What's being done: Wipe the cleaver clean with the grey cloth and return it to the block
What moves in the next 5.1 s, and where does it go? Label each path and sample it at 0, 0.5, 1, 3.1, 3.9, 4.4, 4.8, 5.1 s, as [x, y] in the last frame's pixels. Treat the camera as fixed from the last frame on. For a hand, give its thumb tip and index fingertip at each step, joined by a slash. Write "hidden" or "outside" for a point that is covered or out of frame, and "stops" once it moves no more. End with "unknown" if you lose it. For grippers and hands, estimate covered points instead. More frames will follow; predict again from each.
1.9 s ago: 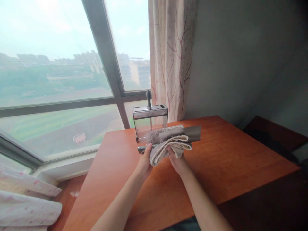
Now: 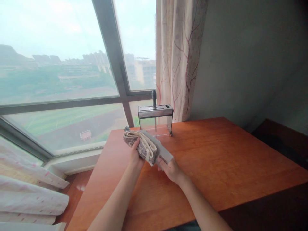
steel cleaver: [157, 145] [159, 163] [155, 151] [168, 151] [168, 149] [168, 151] [167, 152] [166, 153]
folded grey cloth: [142, 145] [143, 146] [134, 144] [141, 144] stops
left hand: [140, 139]/[143, 137] [138, 138]/[140, 136] [131, 138]/[133, 135] [135, 136]/[142, 133] [136, 138]/[141, 134] [134, 136]/[139, 133] [139, 138]/[139, 136] [138, 137]/[137, 136]
right hand: [158, 161]/[156, 164] [158, 171]/[155, 173] [170, 162]/[173, 181] [188, 158]/[193, 169] [189, 158]/[191, 167] [190, 158]/[192, 167] [183, 163]/[187, 179] [179, 168]/[181, 179]

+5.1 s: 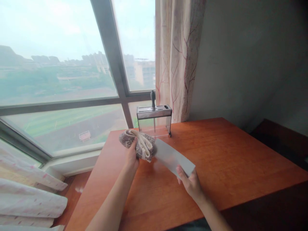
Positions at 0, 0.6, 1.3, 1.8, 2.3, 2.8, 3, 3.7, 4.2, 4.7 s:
steel cleaver: [165, 153] [167, 149] [162, 157] [169, 151] [164, 159] [163, 168] [163, 166] [162, 152] [160, 150] [160, 147]
folded grey cloth: [141, 144] [138, 141] [138, 143] [157, 153] [145, 147] [148, 149] [147, 149] [141, 144] stops
left hand: [137, 138]/[136, 137] [135, 139]/[137, 136] [133, 139]/[137, 137] [156, 147]/[159, 145] [140, 140]/[142, 138] [144, 142]/[146, 140] [143, 142]/[145, 140] [137, 140]/[140, 138] [137, 141]/[137, 139] [137, 140]/[137, 138]
right hand: [177, 169]/[180, 180] [184, 162]/[185, 177] [173, 173]/[177, 185] [174, 170]/[175, 181] [171, 175]/[174, 187] [170, 180]/[168, 183] [169, 178]/[169, 183] [173, 162]/[175, 173] [169, 158]/[172, 165] [172, 153]/[173, 163]

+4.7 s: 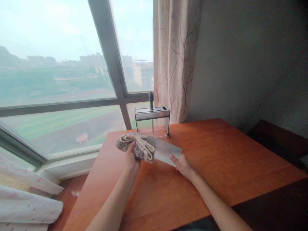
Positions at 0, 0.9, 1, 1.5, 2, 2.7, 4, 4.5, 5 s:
steel cleaver: [159, 148] [160, 146] [161, 146] [162, 142] [160, 148] [168, 155] [162, 144] [155, 153] [161, 152]
folded grey cloth: [138, 146] [136, 143] [137, 143] [148, 147] [138, 144] [149, 147] [151, 150] [130, 142] [137, 141]
left hand: [136, 142]/[136, 139] [129, 140]/[134, 137] [130, 140]/[135, 136] [148, 145]/[149, 141] [132, 139]/[135, 136] [147, 144]/[147, 141] [148, 144]/[149, 141] [129, 137]/[126, 135] unknown
right hand: [171, 155]/[172, 164] [174, 153]/[170, 163] [175, 153]/[171, 163] [174, 154]/[172, 164] [171, 158]/[170, 166] [169, 164]/[170, 171] [170, 159]/[170, 165] [167, 166]/[170, 173] [172, 165]/[167, 165]

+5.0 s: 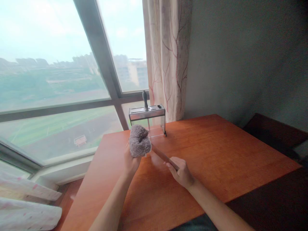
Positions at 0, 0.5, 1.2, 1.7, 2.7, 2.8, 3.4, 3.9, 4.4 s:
steel cleaver: [157, 151] [159, 156] [159, 159] [159, 145] [157, 153] [159, 153] [156, 142] [153, 148] [150, 133]
folded grey cloth: [131, 143] [138, 141] [134, 142] [125, 143] [133, 147] [137, 147] [150, 154] [139, 150] [151, 157]
right hand: [168, 165]/[163, 165] [168, 165]/[163, 160] [167, 165]/[162, 160] [174, 162]/[167, 164] [166, 162]/[164, 172] [166, 162]/[164, 170] [166, 160]/[163, 166] [162, 169]/[161, 179] [161, 167]/[162, 180]

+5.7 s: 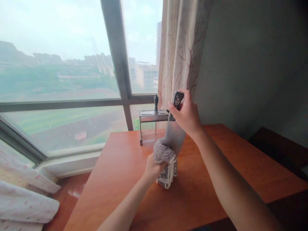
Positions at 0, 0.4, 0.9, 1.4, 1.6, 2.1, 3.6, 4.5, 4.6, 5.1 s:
steel cleaver: [174, 131] [172, 129] [154, 96] [148, 98] [149, 99] [148, 98] [148, 125] stops
folded grey cloth: [166, 162] [164, 161] [157, 160] stops
left hand: [168, 161]/[167, 157] [165, 158]/[163, 155] [157, 150]/[156, 148] stops
right hand: [169, 103]/[176, 93] [166, 100]/[173, 88] [143, 67]/[153, 44] [133, 69]/[140, 49] [135, 69]/[143, 52] [133, 69]/[141, 51] [142, 107]/[143, 97] [144, 105]/[143, 98] [146, 106]/[143, 97] [157, 96]/[155, 91]

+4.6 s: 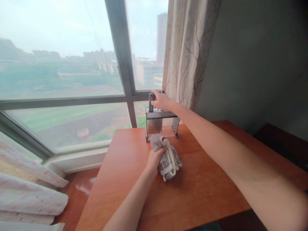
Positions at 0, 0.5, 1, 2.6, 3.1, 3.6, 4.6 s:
folded grey cloth: [167, 157] [166, 157] [166, 157] [165, 155] [171, 169] [176, 177] [179, 179]
honing steel with black handle: [162, 119] [162, 119] [162, 114] [181, 136] [175, 142] [189, 148] [186, 150]
left hand: [166, 147]/[165, 146] [166, 148]/[165, 147] [166, 148]/[165, 146] [153, 141]/[164, 145] [171, 155]/[175, 159] [181, 163]/[182, 165] [184, 165]/[188, 164]
right hand: [153, 102]/[150, 93] [165, 91]/[163, 86] [162, 101]/[164, 100] [179, 101]/[177, 95] [173, 129]/[173, 124] [197, 131]/[198, 129] [191, 133]/[190, 130]

